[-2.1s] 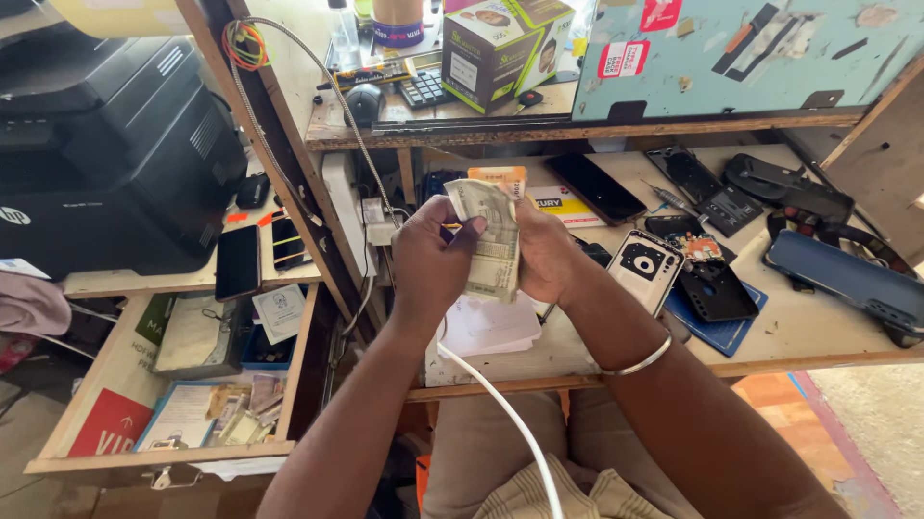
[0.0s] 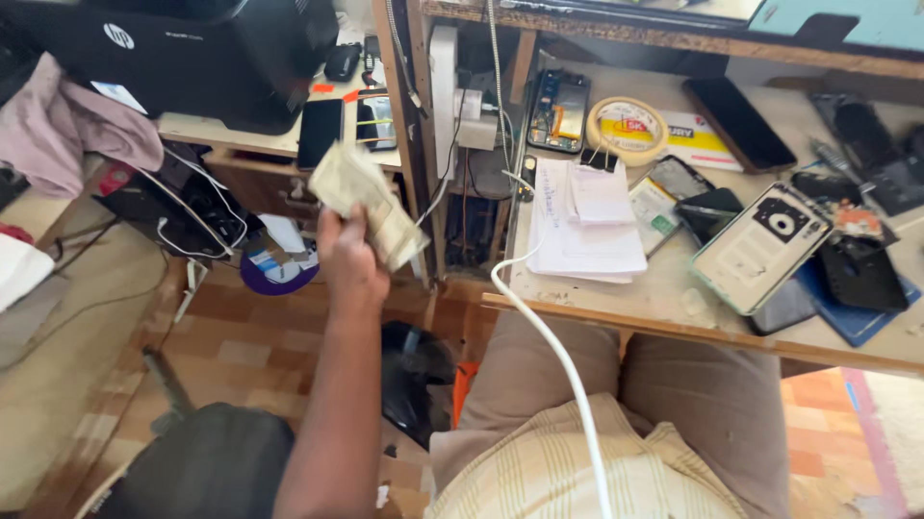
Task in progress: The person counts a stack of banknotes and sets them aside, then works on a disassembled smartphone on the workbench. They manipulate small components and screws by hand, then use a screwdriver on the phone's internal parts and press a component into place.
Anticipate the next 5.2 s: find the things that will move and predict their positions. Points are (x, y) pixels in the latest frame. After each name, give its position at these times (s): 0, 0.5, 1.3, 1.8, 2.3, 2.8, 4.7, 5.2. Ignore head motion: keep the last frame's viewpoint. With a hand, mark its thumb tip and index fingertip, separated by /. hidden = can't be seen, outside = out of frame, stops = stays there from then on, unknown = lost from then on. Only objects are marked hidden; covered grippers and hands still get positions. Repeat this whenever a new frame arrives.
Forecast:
stack of banknotes: (367, 206) (639, 99) (654, 90) (655, 95) (653, 99) (660, 97) hidden hidden
left hand: (358, 194)/(351, 168) (595, 90)/(566, 81) (531, 76)/(524, 64) (524, 77)/(518, 57) (522, 83)/(515, 62) (545, 83)/(542, 61) unknown
right hand: (845, 194)/(922, 74) (644, 102)/(607, 104) (630, 97)/(612, 97) (636, 95)/(618, 101) (637, 96)/(616, 106) (672, 79)/(617, 109) unknown

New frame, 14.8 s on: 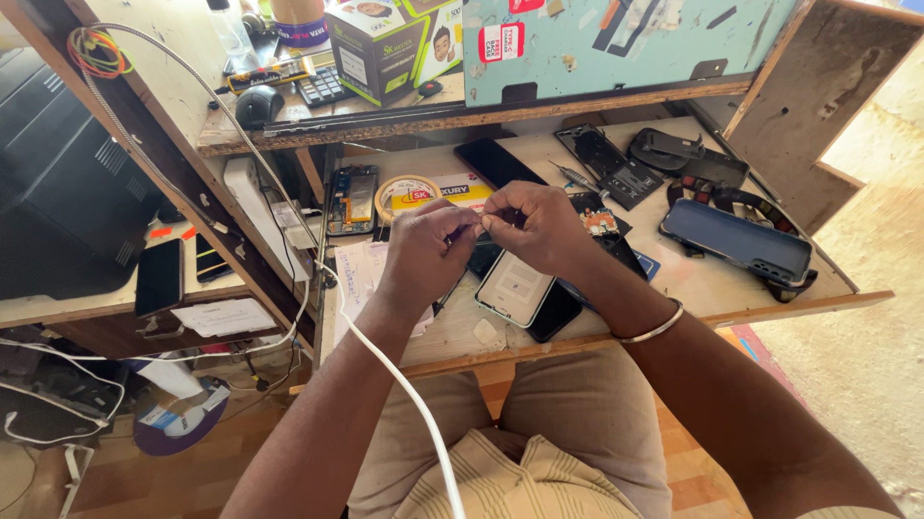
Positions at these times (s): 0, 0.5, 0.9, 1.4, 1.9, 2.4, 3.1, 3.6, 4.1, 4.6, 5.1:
left hand: (476, 227)/(479, 215) (477, 227)/(479, 218) (476, 226)/(478, 217) (479, 232)/(481, 222) (478, 228)/(479, 216) (476, 226)/(474, 215) (477, 238)/(481, 227) (477, 230)/(477, 221) (476, 234)/(470, 229) (479, 249)/(472, 240) (479, 223)/(475, 218)

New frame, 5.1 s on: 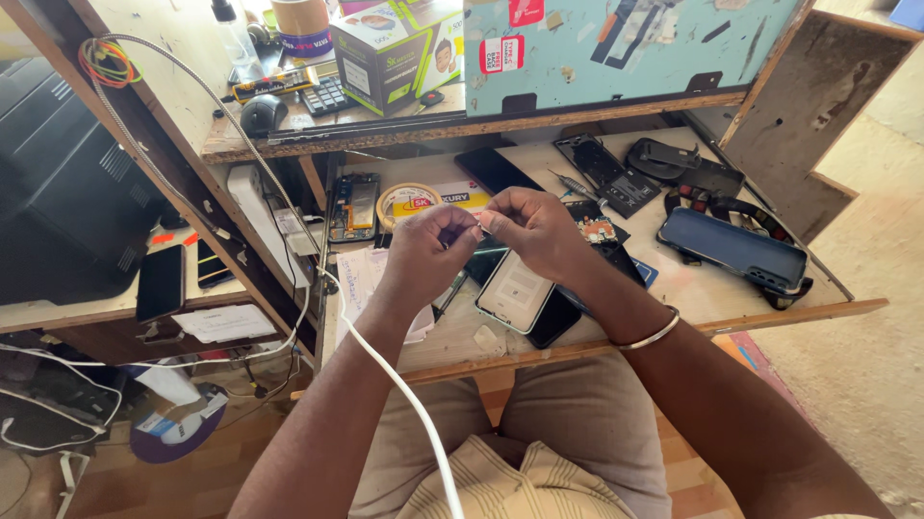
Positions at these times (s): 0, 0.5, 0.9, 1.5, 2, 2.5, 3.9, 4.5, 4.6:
right hand: (484, 221)/(485, 222) (482, 236)/(478, 224) (483, 236)/(484, 226) (482, 239)/(485, 231) (485, 240)/(486, 232) (485, 241)/(488, 231) (492, 238)/(495, 229) (486, 241)/(489, 231) (484, 242)/(487, 232)

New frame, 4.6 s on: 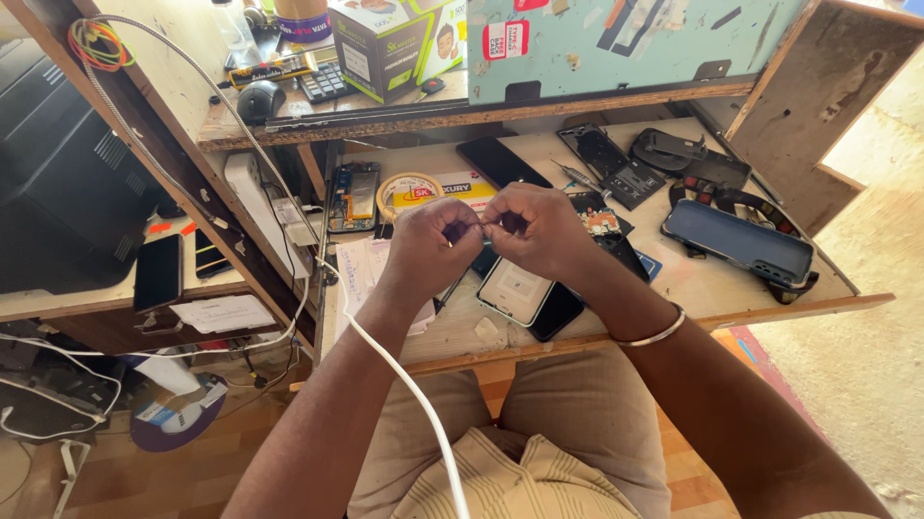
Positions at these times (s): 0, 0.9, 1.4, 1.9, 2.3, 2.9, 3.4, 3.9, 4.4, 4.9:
left hand: (478, 229)/(476, 227) (478, 229)/(479, 223) (479, 228)/(479, 223) (470, 217)/(467, 211) (474, 206)/(475, 203) (475, 219)/(471, 214) (478, 225)/(473, 217) (481, 228)/(477, 220) (482, 230)/(479, 222) (482, 236)/(481, 227)
right hand: (487, 230)/(490, 220) (487, 231)/(487, 220) (493, 217)/(495, 213) (494, 216)/(490, 207) (496, 207)/(492, 208) (489, 216)/(491, 212) (485, 224)/(487, 217) (486, 228)/(492, 226) (488, 229)/(491, 225) (491, 234)/(494, 229)

